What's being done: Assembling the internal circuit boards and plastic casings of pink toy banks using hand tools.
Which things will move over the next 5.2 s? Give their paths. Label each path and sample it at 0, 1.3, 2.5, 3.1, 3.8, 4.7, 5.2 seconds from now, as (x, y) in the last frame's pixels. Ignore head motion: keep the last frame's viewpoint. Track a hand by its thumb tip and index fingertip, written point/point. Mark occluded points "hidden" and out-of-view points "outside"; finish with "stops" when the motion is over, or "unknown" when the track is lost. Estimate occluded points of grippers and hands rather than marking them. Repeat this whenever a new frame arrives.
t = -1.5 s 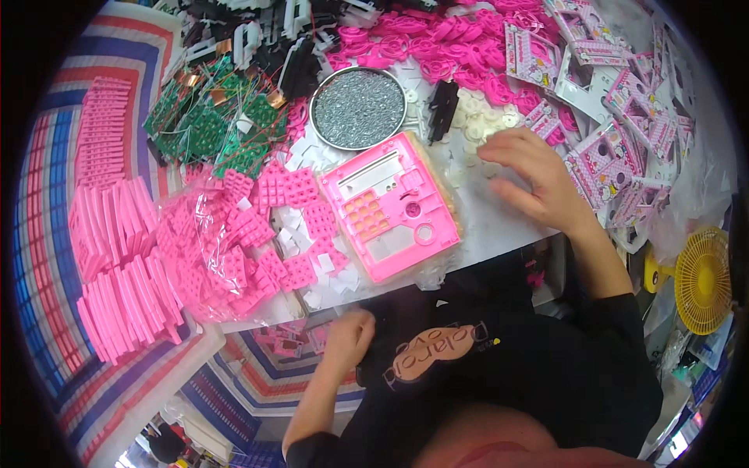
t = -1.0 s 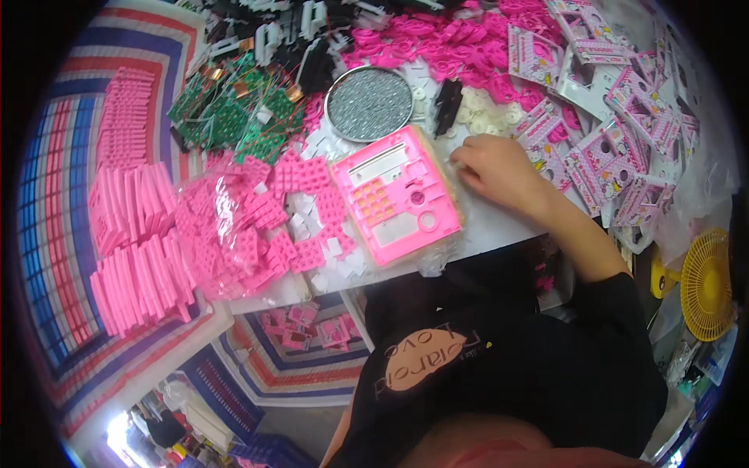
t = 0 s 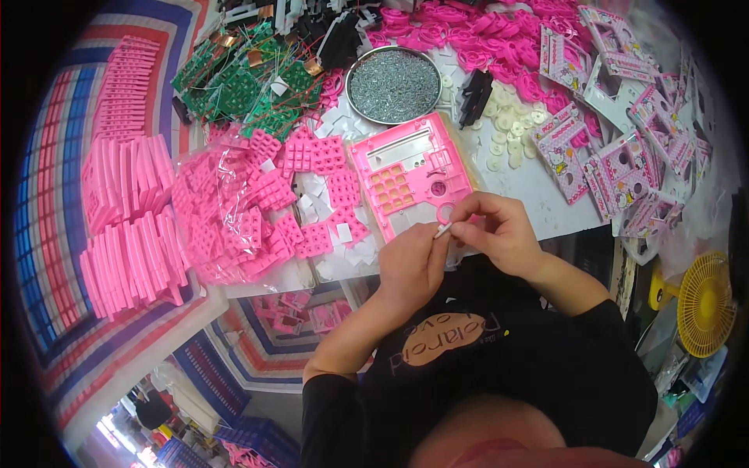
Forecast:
small white plastic disc: (442, 230) (437, 188) stops
gray electric screwdriver: hidden (496, 18) (589, 147) (521, 175) (545, 14) outside outside
pink button keypad: (326, 153) (326, 153) (326, 153) (326, 153) (334, 168) (396, 190) hidden
left hand: (447, 238)/(444, 229) (390, 105)/(381, 97) (444, 201)/(439, 195) (441, 212)/(437, 201) (330, 193)/(324, 185) (398, 233)/(389, 214) (315, 201)/(301, 183)
right hand: (456, 230)/(452, 222) (459, 119)/(471, 95) (476, 191)/(448, 135) (428, 205)/(431, 187) (482, 85)/(522, 17) (392, 183)/(380, 167) (432, 256)/(389, 193)

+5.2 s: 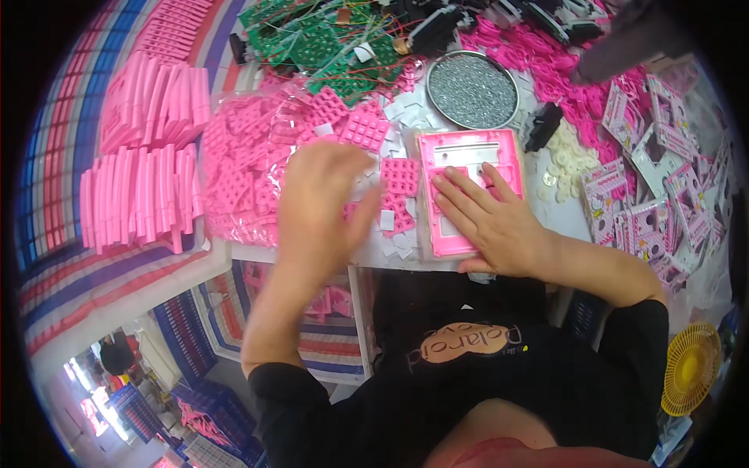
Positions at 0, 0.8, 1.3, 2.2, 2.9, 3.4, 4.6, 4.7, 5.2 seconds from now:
brown-backed circuit board with wires: hidden (355, 58) (327, 77) (350, 178) (414, 216) (380, 193) (384, 206) (405, 227) (448, 237)
green circuit board with wires: hidden hidden (350, 50) (345, 85) stops
left hand: (376, 180)/(370, 157) (367, 55)/(349, 49) (277, 62)/(284, 59) (324, 156)/(328, 138) (395, 230)/(385, 191) (363, 194)/(381, 164) (382, 216)/(386, 180) (402, 236)/(402, 201) (445, 242)/(448, 223)
right hand: (464, 265)/(441, 193) (461, 264)/(439, 195) (428, 70)/(409, 53) (375, 102)/(367, 99) (445, 205)/(440, 190) (470, 187)/(462, 174) (549, 287)/(535, 285) (567, 281)/(557, 267) (516, 245)/(511, 242)

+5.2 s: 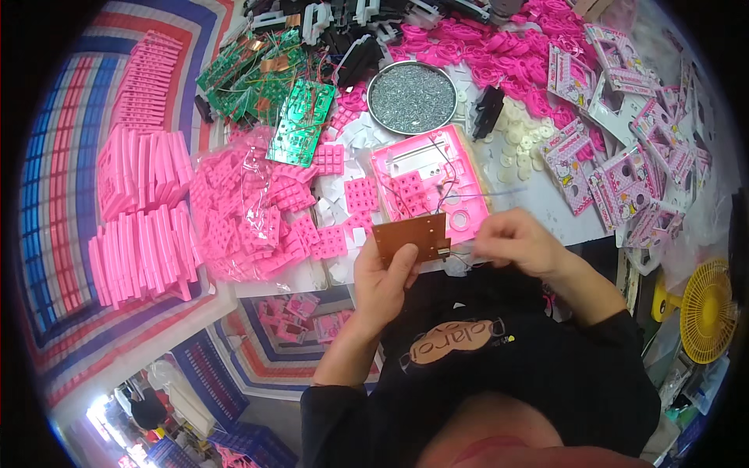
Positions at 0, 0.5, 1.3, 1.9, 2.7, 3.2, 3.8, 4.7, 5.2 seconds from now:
gray electric screwdriver: (499, 14) (499, 14) (499, 14) (499, 14) (499, 14) (499, 14) (499, 14) (492, 135) (485, 111)
brown-backed circuit board with wires: (412, 239) (430, 258) (414, 192) (408, 186) (410, 193) (406, 195) (414, 183) (405, 190) (405, 190)
left hand: (409, 244)/(411, 226) (435, 274)/(437, 254) (415, 258)/(402, 223) (434, 253)/(416, 209) (422, 249)/(415, 211) (411, 98)/(405, 93) (408, 197)/(410, 200) (419, 212)/(418, 208) (438, 225)/(428, 195)
right hand: (481, 232)/(477, 231) (442, 254)/(425, 234) (418, 185)/(416, 150) (440, 223)/(420, 191) (442, 214)/(420, 177) (438, 231)/(418, 201) (446, 223)/(430, 206) (420, 195)/(412, 175) (431, 155)/(430, 138)

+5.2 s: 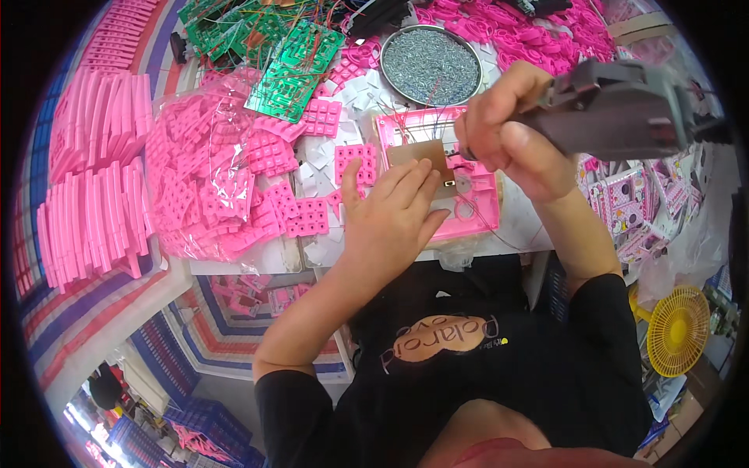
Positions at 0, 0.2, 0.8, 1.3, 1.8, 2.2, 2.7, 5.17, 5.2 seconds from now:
gray electric screwdriver: (603, 117) (587, 119) (611, 139) (590, 122) (581, 113) (543, 117) (570, 112) (628, 171) (629, 166)
left hand: (440, 211)/(435, 176) (439, 209)/(437, 173) (434, 177)/(430, 167) (431, 179)/(430, 172) (425, 195)/(434, 170) (426, 186)/(428, 172) (423, 223)/(416, 209) (440, 186)/(443, 170) (446, 179)/(449, 159)
right hand: (497, 137)/(490, 115) (477, 139)/(474, 116) (520, 162)/(498, 130) (466, 154)/(464, 130) (468, 128)/(469, 111) (435, 147)/(448, 130) (466, 159)/(459, 130) (535, 193)/(537, 140) (541, 182)/(541, 132)

